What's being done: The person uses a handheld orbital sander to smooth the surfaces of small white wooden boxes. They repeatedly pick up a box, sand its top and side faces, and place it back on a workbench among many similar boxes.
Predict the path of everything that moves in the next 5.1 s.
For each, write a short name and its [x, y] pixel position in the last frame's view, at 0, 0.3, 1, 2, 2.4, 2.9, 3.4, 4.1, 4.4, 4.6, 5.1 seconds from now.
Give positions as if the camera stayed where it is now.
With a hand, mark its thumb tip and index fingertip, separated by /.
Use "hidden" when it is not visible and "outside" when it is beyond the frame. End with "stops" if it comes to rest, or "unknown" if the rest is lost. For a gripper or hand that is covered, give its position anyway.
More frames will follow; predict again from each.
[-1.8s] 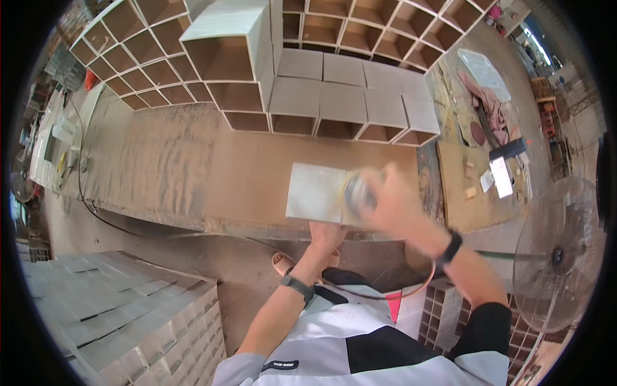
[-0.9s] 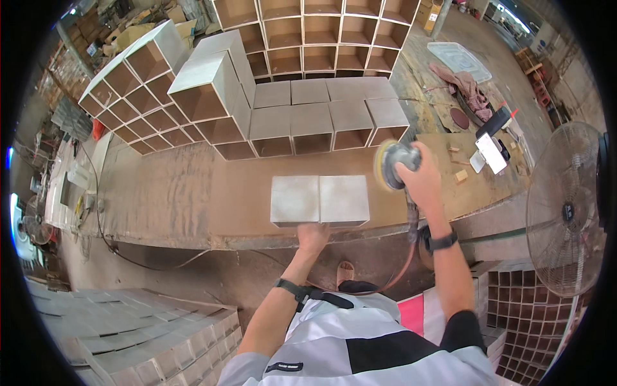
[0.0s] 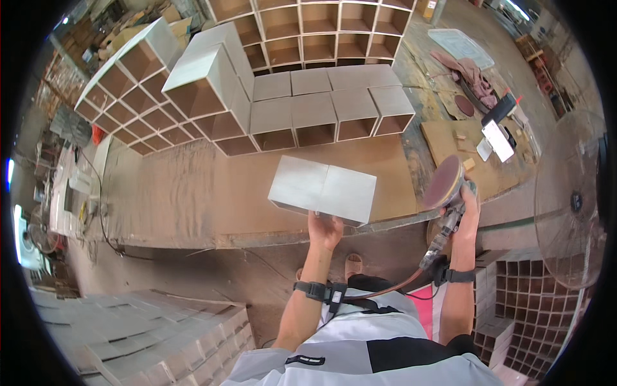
handheld orbital sander: [449, 187] [392, 153] [282, 179] [337, 209] [369, 178] [373, 137] [474, 156] [446, 136] [435, 129] [418, 141] [430, 178]
pair of white wooden boxes: [323, 191] [322, 189] [330, 201] [329, 195] [322, 192] [316, 190] [311, 192] [166, 217] [109, 176] [94, 73] [126, 37]
left hand: [312, 201]/[327, 194] [318, 212]/[304, 205] [332, 209]/[327, 199] [331, 219]/[327, 205] [323, 214]/[320, 206] [321, 211]/[319, 210] [311, 215]/[307, 210] [170, 242]/[172, 235] [103, 199]/[105, 190] [81, 88]/[84, 96] [119, 37]/[115, 46]
right hand: [467, 184]/[461, 175] [397, 154]/[403, 127] [287, 183]/[279, 160] [345, 204]/[344, 180] [373, 182]/[376, 157] [377, 132]/[382, 113] [483, 171]/[473, 158] [458, 148]/[443, 129] [441, 143]/[427, 123] [426, 157]/[415, 138] [441, 196]/[430, 176]

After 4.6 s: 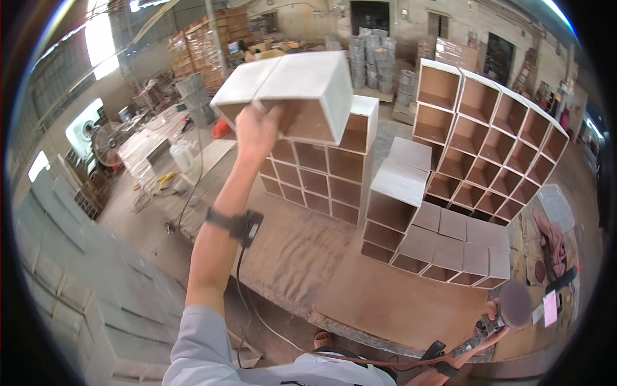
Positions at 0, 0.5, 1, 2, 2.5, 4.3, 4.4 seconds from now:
handheld orbital sander: [509, 309] [502, 335] [503, 334] [524, 312] [526, 311] [511, 300] [509, 299]
pair of white wooden boxes: [284, 96] [323, 81] [323, 79] [314, 82] stops
pair of white wooden boxes: [393, 207] [393, 207] [393, 207] [388, 201] [413, 199] [411, 317] [412, 317]
left hand: [278, 107]/[272, 116] [324, 82]/[313, 86] [328, 81]/[308, 82] [401, 210]/[383, 202] [427, 228]/[413, 223] [401, 324]/[404, 315] [407, 330]/[407, 318]
right hand: [508, 322]/[508, 305] [502, 349]/[503, 333] [504, 347]/[502, 334] [527, 321]/[526, 312] [530, 319]/[526, 311] [523, 301]/[523, 282] [516, 301]/[518, 281]

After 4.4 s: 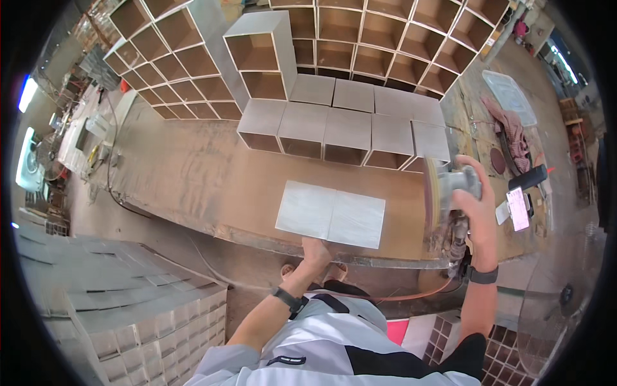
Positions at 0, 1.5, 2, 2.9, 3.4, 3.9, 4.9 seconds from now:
handheld orbital sander: [447, 190] [361, 202] [338, 234] [442, 258] [438, 209] [296, 196] [282, 208]
pair of white wooden boxes: [331, 214] [343, 217] [336, 216] [338, 200] [329, 207] [329, 206] [336, 207]
left hand: [329, 230]/[327, 215] [345, 239]/[345, 220] [342, 232]/[342, 218] [332, 220]/[332, 219] [309, 219]/[324, 227] [328, 226]/[333, 214] [331, 225]/[331, 213]
right hand: [458, 195]/[459, 165] [357, 214]/[366, 189] [349, 232]/[356, 205] [462, 266]/[449, 255] [440, 212]/[454, 185] [302, 203]/[302, 173] [293, 205]/[295, 184]

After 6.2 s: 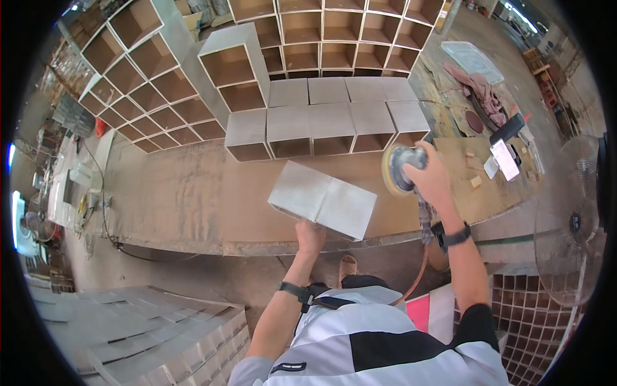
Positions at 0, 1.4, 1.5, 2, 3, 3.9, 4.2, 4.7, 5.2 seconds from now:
handheld orbital sander: [403, 168] [428, 152] [425, 160] [413, 167] [406, 185] [433, 191] [453, 196] [453, 200] [451, 202]
pair of white wooden boxes: [322, 201] [62, 111] [73, 95] [90, 72] [76, 82] stops
white wooden box: [230, 56] [230, 56] [230, 56] [230, 56] [230, 56] [214, 63] [247, 50] [282, 81] [279, 83]
left hand: [320, 223]/[321, 213] [59, 124]/[55, 123] [68, 104]/[63, 104] [89, 74]/[85, 76] [89, 67]/[71, 72] [219, 52]/[211, 52] [251, 79]/[250, 80] [306, 93]/[301, 97] [264, 107]/[239, 105]
right hand: [407, 166]/[417, 144] [440, 161]/[427, 143] [434, 170]/[422, 153] [419, 184]/[411, 166] [422, 201]/[405, 188] [448, 201]/[434, 187] [465, 213]/[454, 202] [466, 208]/[455, 201] [465, 212]/[450, 203]

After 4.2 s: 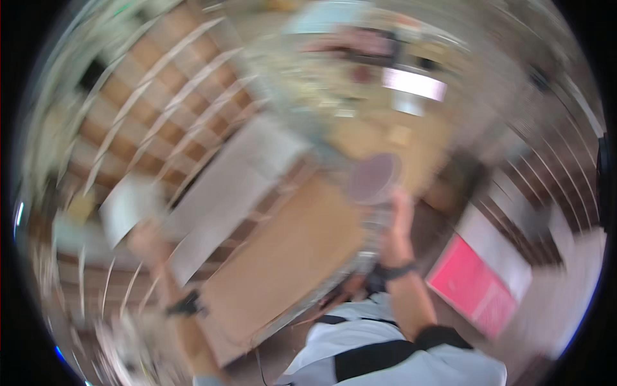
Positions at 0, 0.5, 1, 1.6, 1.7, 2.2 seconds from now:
handheld orbital sander: [374, 185] [383, 181] [382, 185] [384, 185] [376, 175] [254, 243]
white wooden box: [133, 207] [175, 203] [177, 204] [172, 224] [217, 268] [297, 256]
white wooden box: [153, 244] [153, 244] [153, 244] [148, 258] [182, 297] [256, 289]
left hand: [153, 225]/[154, 225] [197, 198]/[198, 202] [182, 231]/[168, 241] [175, 243]/[180, 249] [216, 289]/[207, 283] [295, 282]/[285, 276]
right hand: [398, 193]/[381, 187] [402, 179]/[386, 180] [402, 185]/[383, 186] [403, 180]/[388, 184] [396, 168]/[379, 173] [260, 245]/[238, 216]

